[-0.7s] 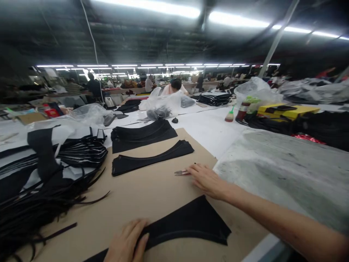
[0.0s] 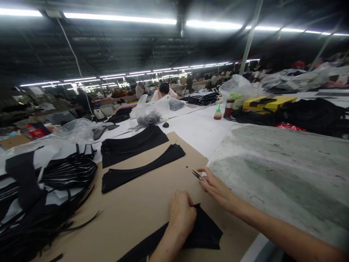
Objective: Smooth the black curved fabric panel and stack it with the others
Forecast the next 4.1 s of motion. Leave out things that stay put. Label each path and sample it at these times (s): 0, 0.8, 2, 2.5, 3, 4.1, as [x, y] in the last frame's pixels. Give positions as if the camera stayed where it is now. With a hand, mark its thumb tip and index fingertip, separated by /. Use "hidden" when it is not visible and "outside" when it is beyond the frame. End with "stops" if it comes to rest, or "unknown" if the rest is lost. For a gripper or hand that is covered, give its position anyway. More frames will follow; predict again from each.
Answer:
black curved fabric panel: [155, 240] [185, 234] [151, 241] [160, 234] [127, 234] [112, 238]
pink thread snips: [200, 178] [202, 203] [203, 189] [205, 197] stops
left hand: [189, 204]/[193, 201] [201, 197]/[197, 199] [196, 206]/[197, 198] [175, 202]/[177, 201] [141, 191]/[144, 186] [104, 236]/[107, 223]
right hand: [203, 173]/[198, 171] [209, 203]/[202, 208] [207, 189]/[202, 187] [187, 170]/[185, 160] [200, 189]/[195, 184] [162, 245]/[154, 240]

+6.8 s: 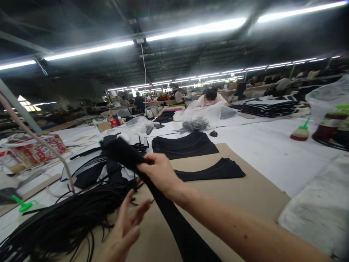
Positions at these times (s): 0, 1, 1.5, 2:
black curved fabric panel: [159, 196] [215, 227] [195, 178] [196, 175]
right hand: [139, 163]/[139, 164] [233, 172]/[239, 173] [244, 159]/[248, 160] [242, 160]/[245, 164]

